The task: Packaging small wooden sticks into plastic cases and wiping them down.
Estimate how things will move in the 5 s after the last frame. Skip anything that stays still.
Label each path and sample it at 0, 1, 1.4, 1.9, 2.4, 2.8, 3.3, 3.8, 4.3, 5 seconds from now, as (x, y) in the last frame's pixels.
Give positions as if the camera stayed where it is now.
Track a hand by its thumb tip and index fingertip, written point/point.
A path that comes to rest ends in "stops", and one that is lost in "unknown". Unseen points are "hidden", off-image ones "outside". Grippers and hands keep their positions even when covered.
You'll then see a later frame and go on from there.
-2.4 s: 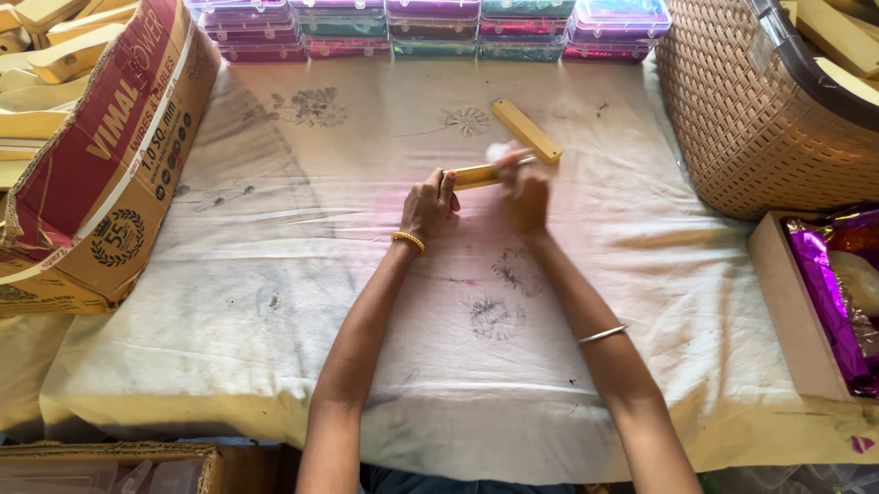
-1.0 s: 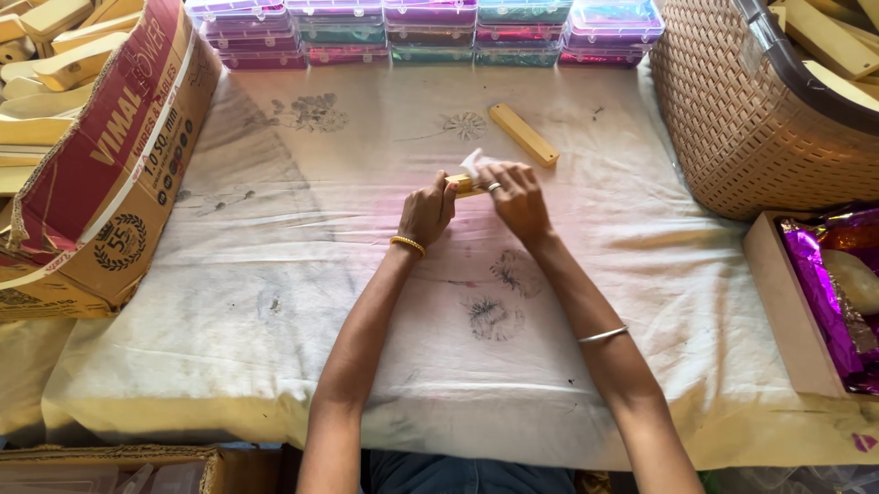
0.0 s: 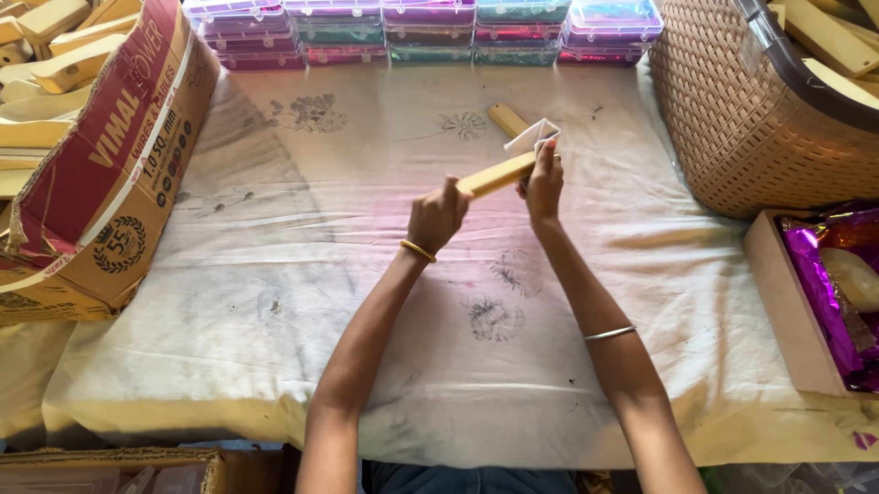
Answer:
slotted wooden stick: (496, 176) (502, 202) (451, 130) (510, 181) (502, 181) (475, 157) (483, 160) (469, 147) (444, 173) (449, 179)
small white wiping cloth: (533, 139) (531, 154) (459, 173) (530, 149) (521, 160) (478, 184) (483, 182) (476, 180) (461, 177) (470, 180)
left hand: (458, 185)/(452, 187) (483, 215)/(481, 219) (458, 188)/(441, 166) (502, 220)/(487, 207) (492, 222)/(478, 208) (480, 211)/(465, 188) (478, 201)/(462, 188) (479, 205)/(460, 196) (411, 154)/(407, 143) (420, 157)/(422, 152)
right hand: (550, 146)/(532, 155) (566, 145)/(547, 155) (486, 160)/(470, 144) (538, 147)/(539, 138) (526, 156)/(518, 151) (486, 177)/(476, 174) (491, 177)/(483, 163) (483, 176)/(473, 168) (471, 191)/(470, 165) (481, 191)/(478, 171)

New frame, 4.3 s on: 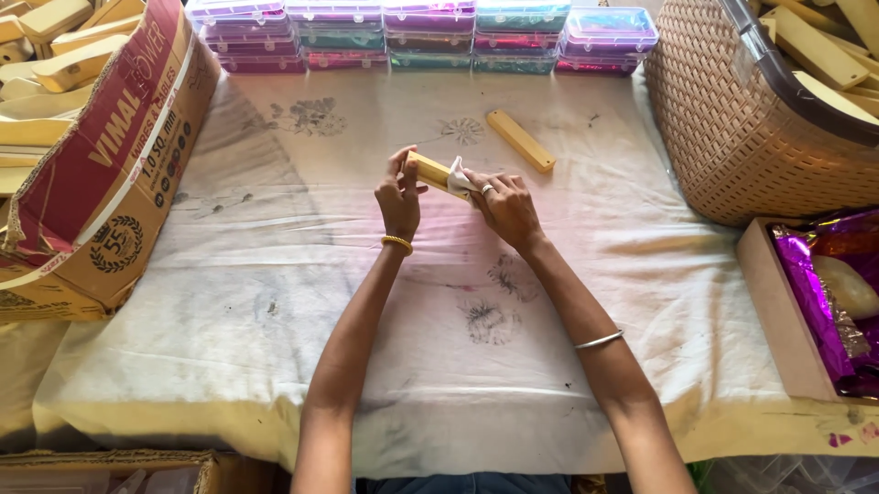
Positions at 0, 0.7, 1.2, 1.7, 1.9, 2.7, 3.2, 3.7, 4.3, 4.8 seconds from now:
slotted wooden stick: (442, 176) (448, 181) (458, 179) (465, 192) (478, 185) (412, 157) (411, 163) (440, 180) (480, 203) (495, 199)
small white wiping cloth: (460, 180) (468, 183) (500, 165) (500, 177) (516, 169) (528, 171) (529, 177) (481, 191) (515, 170) hidden
left hand: (410, 156)/(406, 145) (419, 160)/(421, 155) (415, 168)/(425, 162) (424, 174)/(434, 187) (443, 174)/(438, 169) (399, 172)/(379, 149) (405, 189)/(384, 160) (454, 199)/(452, 188) (457, 202)/(456, 198) (463, 208)/(472, 185)
right hand: (469, 194)/(468, 168) (479, 194)/(476, 174) (515, 161)/(499, 170) (509, 182)/(506, 179) (532, 163)/(520, 179) (522, 171)/(534, 146) (528, 183)/(536, 171) (474, 194)/(479, 162) (517, 162)/(510, 158) (457, 196)/(467, 202)

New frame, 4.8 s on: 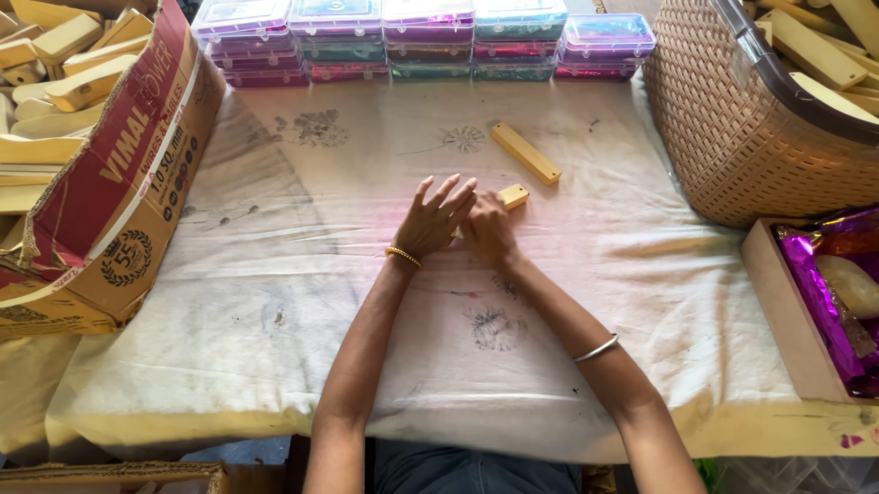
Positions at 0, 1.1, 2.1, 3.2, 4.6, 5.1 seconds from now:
slotted wooden stick: (492, 204) (464, 202) (463, 209) (489, 200) (451, 162) (425, 156)
small white wiping cloth: hidden (489, 196) (485, 194) (529, 179) (483, 203) (470, 205)
left hand: (460, 214)/(469, 191) (451, 206)/(444, 170) (441, 217)/(441, 206) (459, 210)/(460, 200) (463, 187)/(457, 181) (436, 176)/(424, 166)
right hand: (454, 202)/(465, 207) (483, 207)/(490, 180) (478, 210)/(491, 186) (546, 161)/(524, 181) (518, 158)/(505, 155) (458, 209)/(481, 189)

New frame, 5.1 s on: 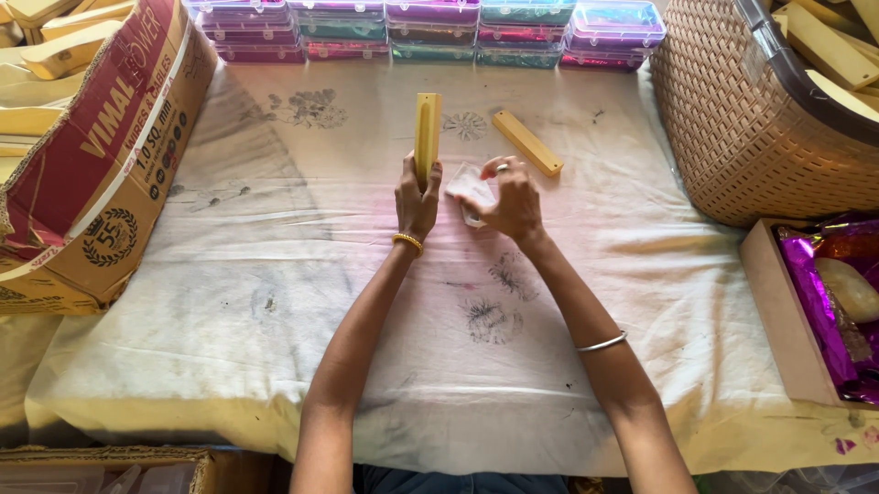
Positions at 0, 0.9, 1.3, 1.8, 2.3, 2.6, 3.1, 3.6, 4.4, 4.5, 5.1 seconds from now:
slotted wooden stick: (427, 140) (468, 192) (488, 209) (484, 198) (423, 155) (422, 155) (416, 161) stops
slotted wooden stick: (527, 143) (527, 143) (527, 143) (527, 143) (527, 143) (527, 140) (494, 191) (476, 195) (493, 191) (485, 186) (490, 184)
small white wiping cloth: (471, 192) (499, 149) (545, 179) (520, 209) (544, 145) (537, 163) (517, 176) (465, 195) (468, 179) (494, 170) (462, 173)
left hand: (438, 161)/(426, 150) (436, 160)/(473, 194) (494, 242)/(485, 199) (472, 214)/(485, 174) (426, 173)/(408, 140) (417, 181)/(406, 156) (467, 202)/(458, 188) (465, 216)/(455, 187) (455, 177)/(444, 164) (452, 176)/(440, 161) (441, 173)/(435, 158)
right hand: (459, 196)/(483, 176) (468, 190)/(471, 170) (481, 215)/(499, 185) (505, 166)/(506, 175) (526, 156)/(557, 126) (534, 167)/(542, 149) (517, 176)/(517, 162) (474, 194)/(463, 176) (483, 188)/(477, 172) (507, 179)/(502, 167) (466, 189)/(452, 171)

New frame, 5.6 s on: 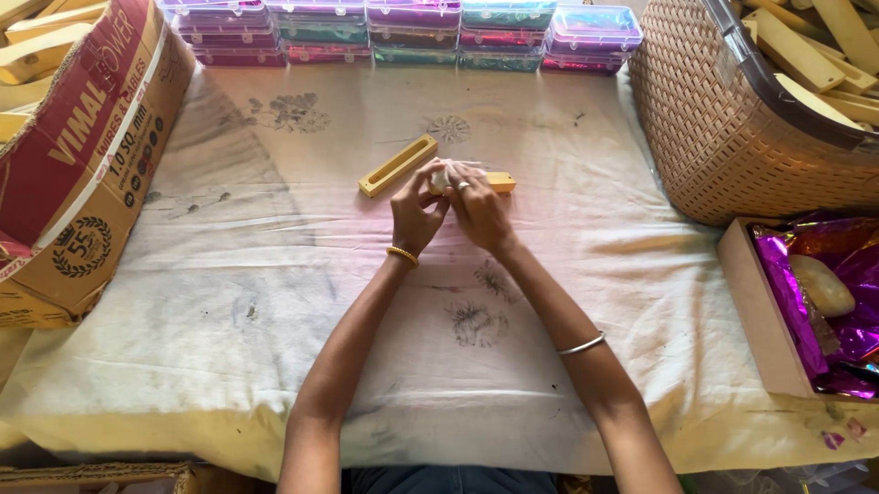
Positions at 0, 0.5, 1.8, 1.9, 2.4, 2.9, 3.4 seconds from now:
small white wiping cloth: (448, 176) (477, 171) (499, 165) (507, 165) (457, 187) (484, 178) (525, 175)
left hand: (454, 192)/(442, 160) (429, 182)/(430, 177) (437, 191)/(437, 172) (441, 185)/(438, 173) (435, 204)/(438, 163) (450, 203)/(440, 167) (447, 207)/(448, 181)
right hand: (448, 185)/(447, 166) (485, 182)/(487, 163) (511, 176)/(500, 151) (516, 181)/(512, 154) (449, 202)/(446, 181) (468, 195)/(467, 175) (495, 181)/(496, 177)

